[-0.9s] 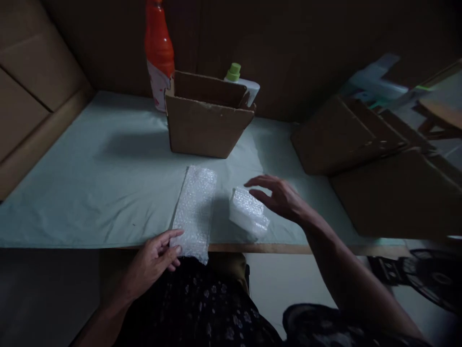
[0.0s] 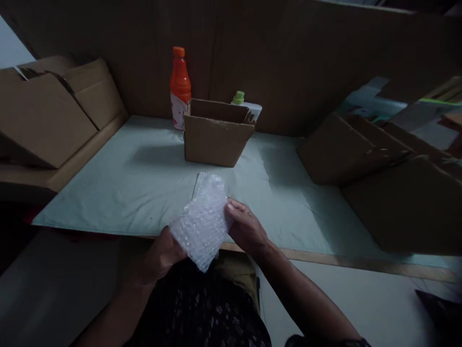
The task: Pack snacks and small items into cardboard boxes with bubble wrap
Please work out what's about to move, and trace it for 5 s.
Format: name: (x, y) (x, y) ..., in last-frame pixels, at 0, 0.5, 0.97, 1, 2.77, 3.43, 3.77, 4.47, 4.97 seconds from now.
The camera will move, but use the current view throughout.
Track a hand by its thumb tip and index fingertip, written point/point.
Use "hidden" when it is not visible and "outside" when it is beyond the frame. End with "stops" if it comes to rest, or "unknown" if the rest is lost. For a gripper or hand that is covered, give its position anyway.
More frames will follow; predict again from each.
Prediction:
long bubble wrap strip: (209, 183) (209, 183) (209, 183) (209, 183) (192, 219) (190, 239) (190, 219) (199, 200) (201, 195)
short bubble wrap piece: (202, 227) (182, 245) (181, 268) (183, 268) (236, 149) (195, 199) (193, 204) hidden hidden
left hand: (192, 239)/(201, 217) (161, 226)/(178, 225) (169, 240)/(182, 227) (169, 239)/(183, 228) (187, 209)/(184, 194) (186, 217)/(184, 200) (176, 223)/(173, 207) (174, 229)/(165, 206) (183, 230)/(201, 219)
right hand: (226, 205)/(223, 215) (200, 215)/(211, 229) (192, 233)/(207, 245) (192, 233)/(208, 244) (238, 156)/(229, 156) (203, 221)/(190, 216) (198, 245)/(188, 225) (206, 226)/(199, 204) (211, 220)/(212, 194)

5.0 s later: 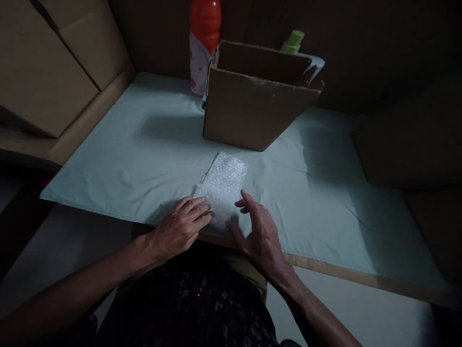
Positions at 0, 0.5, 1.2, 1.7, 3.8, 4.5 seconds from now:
cardboard box with red snack packs: (254, 100) (254, 100) (254, 100) (254, 100) (267, 131) (241, 127)
long bubble wrap strip: (222, 189) (219, 190) (220, 193) (217, 192) (312, 94) hidden
left hand: (196, 225)/(217, 216) (203, 216)/(219, 207) (208, 202)/(214, 194) (211, 210)/(212, 201) (200, 171)/(208, 160) (196, 172)/(203, 157)
right hand: (231, 220)/(237, 190) (227, 221)/(220, 212) (231, 212)/(224, 199) (223, 204)/(221, 194) (354, 63)/(349, 69) (207, 147)/(198, 148)

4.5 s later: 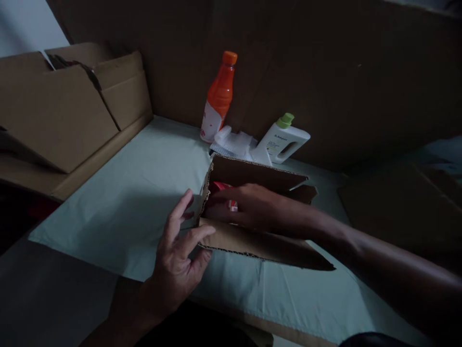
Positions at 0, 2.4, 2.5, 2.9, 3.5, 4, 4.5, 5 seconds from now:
cardboard box with red snack packs: (256, 222) hidden hidden outside stops
cardboard box with white carton: (58, 120) (58, 120) (58, 120) (58, 120) (58, 120) (58, 120) (54, 117) (209, 196)
left hand: (206, 241)/(216, 230) (267, 304)/(279, 299) (267, 306)/(280, 301) (251, 307)/(267, 298) (192, 186)/(195, 179) (167, 163)/(160, 144) (24, 82)/(25, 101) (175, 211)/(180, 203)

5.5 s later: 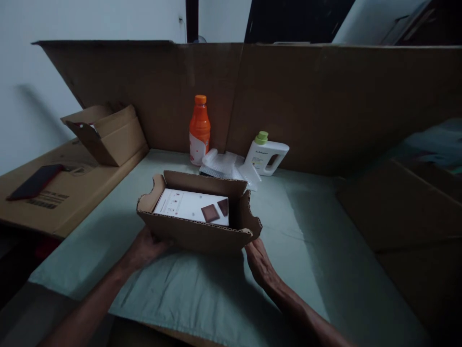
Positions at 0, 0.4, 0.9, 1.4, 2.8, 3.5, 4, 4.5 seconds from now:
cardboard box with white carton: (199, 218) (205, 207) (208, 208) (195, 206) (218, 203) (221, 202) stops
bubble wrap strip: hidden hidden (227, 147) (270, 214) (300, 232) (283, 229) (279, 295) (275, 274)
left hand: (176, 234)/(171, 214) (177, 227)/(172, 211) (178, 233)/(177, 219) (178, 230)/(172, 216) (192, 220)/(183, 203) (185, 241)/(179, 223) (246, 303)/(269, 285) (251, 309)/(259, 313)
right hand: (240, 225)/(229, 214) (238, 176)/(235, 180) (233, 144)/(235, 144) (275, 237)/(271, 241) (274, 258)/(267, 234) (330, 260)/(307, 247) (297, 319)/(276, 298) outside/(284, 333)

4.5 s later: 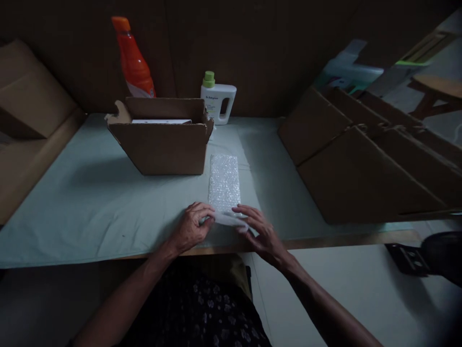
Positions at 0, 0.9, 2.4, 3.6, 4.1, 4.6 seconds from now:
bubble wrap strip: (226, 191) (225, 185) (215, 212) (233, 156) (213, 115) hidden
left hand: (211, 218)/(217, 219) (216, 214)/(219, 199) (209, 221)/(211, 211) (158, 150)/(147, 118) (144, 132)/(153, 126) (144, 131)/(153, 125)
right hand: (243, 229)/(233, 224) (235, 215)/(226, 213) (226, 228)/(220, 215) (236, 157)/(238, 154) (209, 97)/(213, 97) (197, 126)/(197, 126)

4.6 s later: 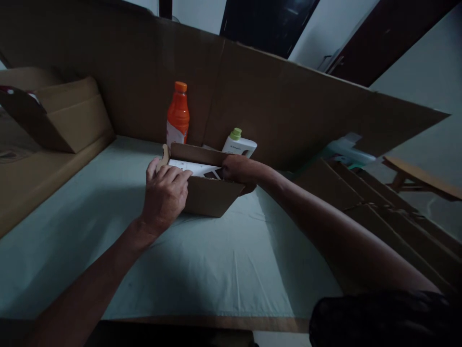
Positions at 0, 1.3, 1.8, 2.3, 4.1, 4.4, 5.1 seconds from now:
cardboard box with white carton: (204, 183) (246, 229) (303, 204) (318, 196) hidden hidden (307, 188)
cardboard box with printed snack bags: (61, 111) hidden hidden hidden hidden hidden (156, 189)
left hand: (187, 179)/(194, 173) (206, 244)/(194, 224) (278, 222)/(266, 196) unknown
right hand: (226, 175)/(224, 174) (277, 285)/(289, 234) (294, 237)/(325, 222) (296, 240)/(307, 224) (163, 210)/(155, 202) (169, 204)/(162, 193) (202, 201)/(192, 199)

